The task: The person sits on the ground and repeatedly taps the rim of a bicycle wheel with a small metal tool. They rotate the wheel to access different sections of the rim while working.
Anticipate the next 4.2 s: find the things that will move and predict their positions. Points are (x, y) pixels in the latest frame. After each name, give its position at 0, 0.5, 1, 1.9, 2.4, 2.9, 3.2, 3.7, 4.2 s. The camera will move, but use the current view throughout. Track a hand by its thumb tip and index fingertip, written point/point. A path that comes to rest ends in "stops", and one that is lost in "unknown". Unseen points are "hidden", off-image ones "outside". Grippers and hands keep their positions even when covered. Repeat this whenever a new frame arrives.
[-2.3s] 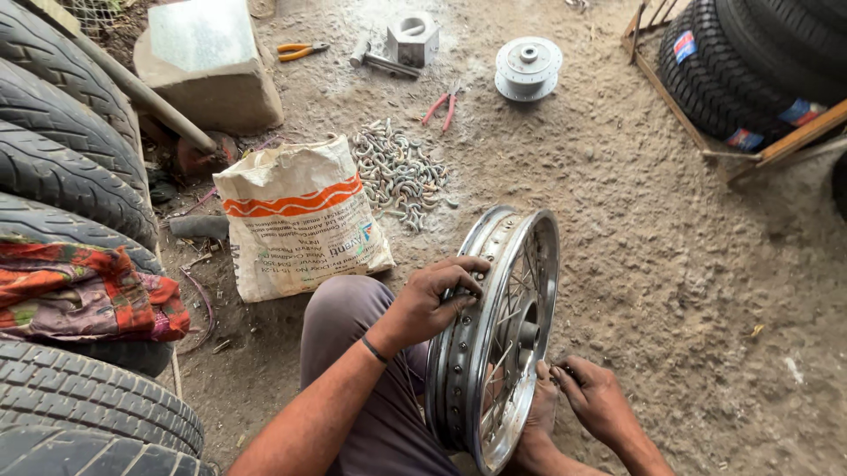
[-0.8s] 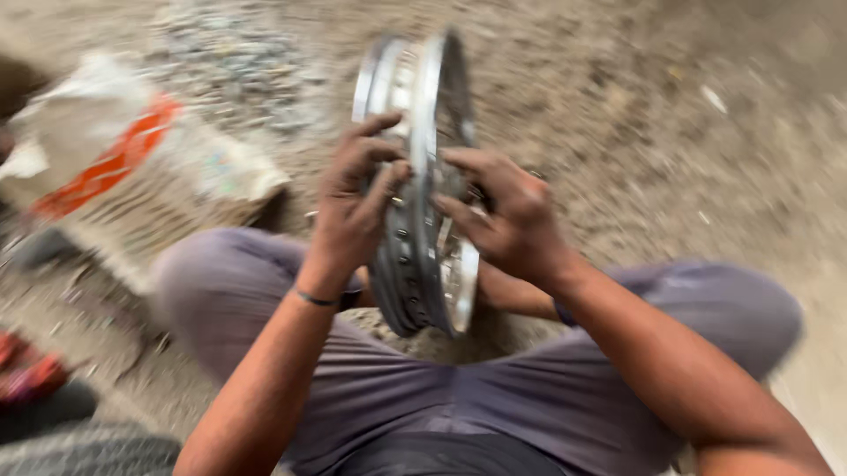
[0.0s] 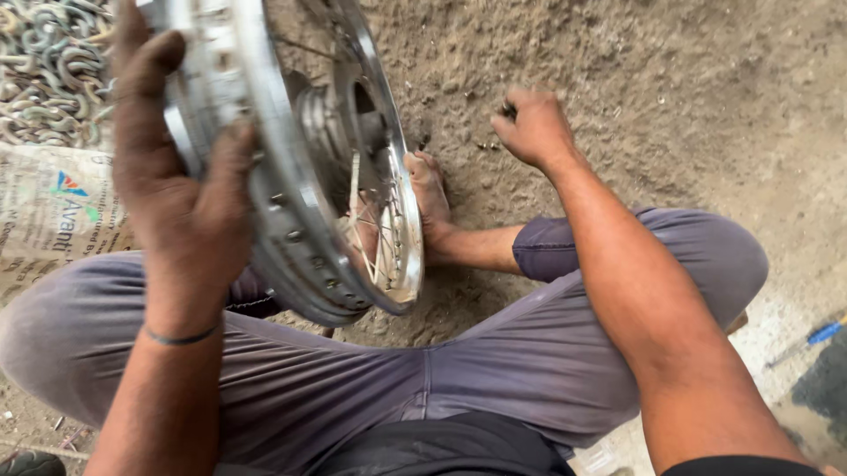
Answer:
chrome spoked wheel: (304, 145) (285, 135) (253, 116) (268, 148) (280, 170) (281, 172) (273, 170) (297, 161) (281, 177)
left hand: (231, 121)/(181, 55) (226, 127)/(195, 82) (191, 118)/(73, 46) (231, 116)/(256, 123) (233, 142)/(261, 138) stops
right hand: (493, 116)/(507, 111) (529, 130)/(535, 122) (489, 112)/(488, 94) (303, 100)/(293, 106) (306, 116)/(295, 109) (267, 41)/(261, 49) (263, 4)/(237, 6) (294, 39)/(304, 49) (309, 143)/(315, 142)

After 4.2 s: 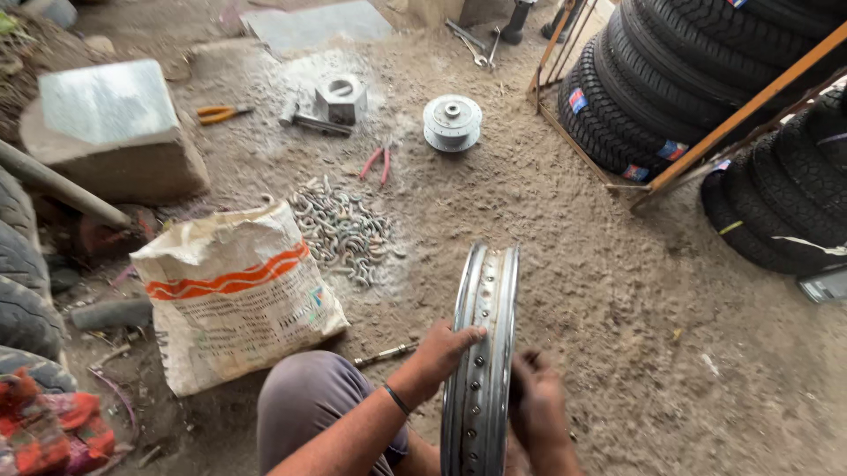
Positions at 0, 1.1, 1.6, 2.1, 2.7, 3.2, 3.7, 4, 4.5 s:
chrome spoked wheel: (482, 360) (483, 361) (489, 363) (490, 364) (490, 364) (498, 369) (495, 358) (503, 353) (501, 361)
left hand: (482, 329)/(487, 334) (483, 321)/(492, 337) (490, 327)/(495, 337) (491, 332)/(497, 340) (494, 332)/(497, 339) (499, 341)/(500, 347) (498, 334)/(502, 344) (503, 336)/(505, 337) (504, 335)/(508, 340)
right hand: (508, 351)/(507, 352) (510, 310)/(510, 301) (550, 331)/(533, 334) (510, 320)/(515, 307) (522, 378)/(515, 369) (540, 357)/(530, 344) (520, 315)/(517, 298) (534, 347)/(532, 334) (536, 323)/(533, 319)

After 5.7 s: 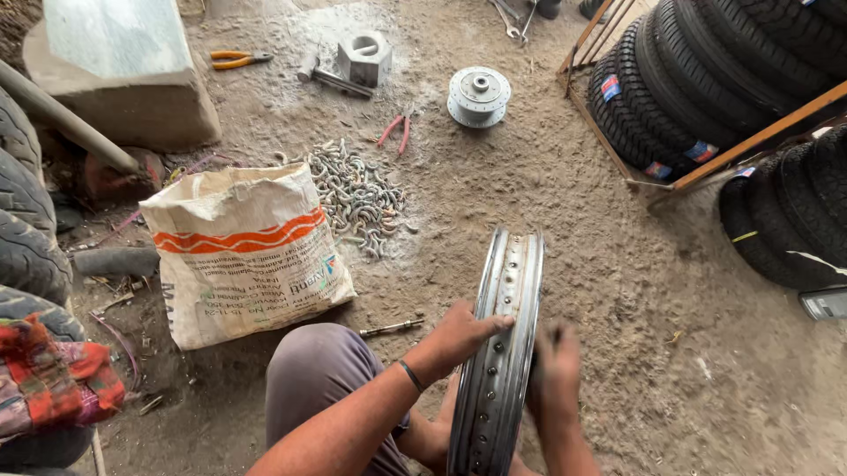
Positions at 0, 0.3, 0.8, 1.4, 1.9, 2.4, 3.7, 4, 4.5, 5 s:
chrome spoked wheel: (498, 354) (495, 355) (523, 350) (559, 361) (561, 348) (553, 360) (548, 358) (550, 358) (555, 362) (557, 363)
small metal spoke nipple: hidden hidden hidden hidden hidden (596, 363) (576, 348) stops
left hand: (510, 324)/(509, 330) (506, 324)/(507, 328) (529, 330)/(527, 330) (584, 362)/(603, 354) (585, 368)/(599, 354) (577, 368)/(587, 354) (563, 361)/(573, 350) (561, 357)/(568, 348) (565, 357)/(574, 350) (567, 360)/(570, 354)
right hand: (536, 330)/(536, 330) (541, 321)/(541, 309) (588, 322)/(586, 310) (632, 345)/(632, 341) (634, 351)/(635, 350) (602, 373)/(612, 359) (584, 357)/(589, 345) stops

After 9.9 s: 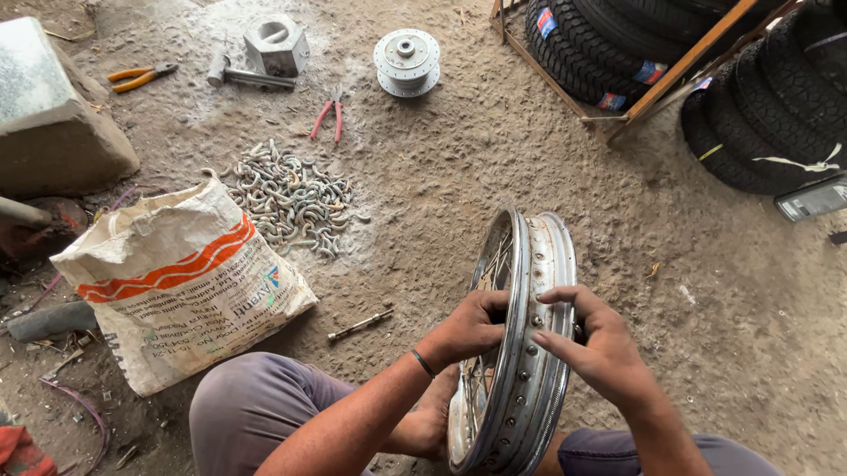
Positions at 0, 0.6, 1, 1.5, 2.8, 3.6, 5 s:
chrome spoked wheel: (513, 344) (517, 339) (513, 317) (514, 324) (527, 349) (519, 324) (517, 317)
small metal spoke nipple: (537, 321) (541, 316) (540, 317) (544, 315) (553, 307) (561, 305) (559, 310)
left hand: (527, 332)/(537, 315) (527, 327)/(536, 318) (529, 320)/(536, 312) (527, 312)/(530, 325) (546, 341)/(543, 322) (541, 372)/(544, 329) (533, 377)/(538, 330)
right hand: (539, 336)/(542, 303) (543, 325)/(549, 312) (543, 326)/(539, 311) (546, 323)/(539, 311) (558, 319)/(551, 304) (568, 316)/(565, 297) (567, 317)/(567, 304)

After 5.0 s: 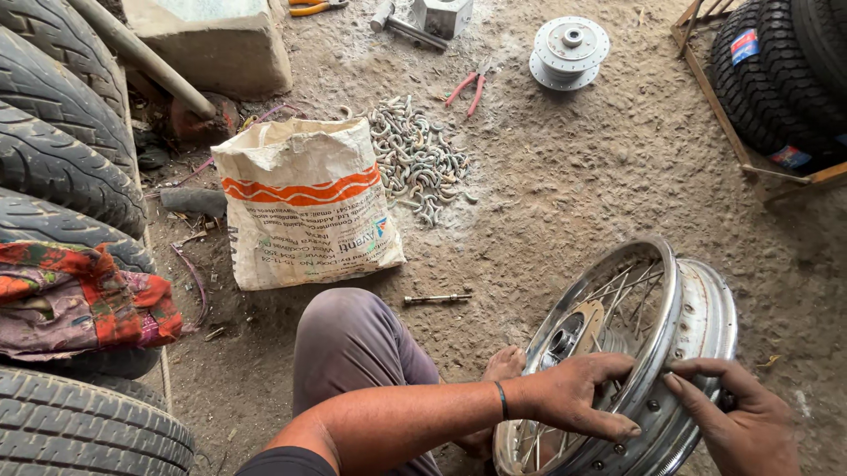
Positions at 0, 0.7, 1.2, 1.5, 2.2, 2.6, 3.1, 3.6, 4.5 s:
chrome spoked wheel: (619, 364) (619, 368) (609, 373) (606, 368) (605, 368) (607, 370) (626, 350) (638, 371) (627, 349)
small metal spoke nipple: (666, 374) (666, 376) (648, 365) (644, 362) (644, 361) (641, 360) hidden hidden hidden
left hand: (628, 434)/(644, 388) (626, 435)/(649, 387) (613, 420)/(640, 370) (609, 413)/(641, 371) (616, 423)/(640, 377) (610, 419)/(638, 375) (592, 385)/(604, 361) (640, 389)/(627, 369) (619, 359)/(614, 349)
right hand: (674, 386)/(678, 372) (674, 386)/(680, 372) (654, 378)/(656, 360) (648, 377)/(647, 354) (643, 375)/(651, 364) (648, 374)/(648, 356) (751, 370)/(751, 367) (649, 412)/(653, 406) (659, 441)/(657, 459)

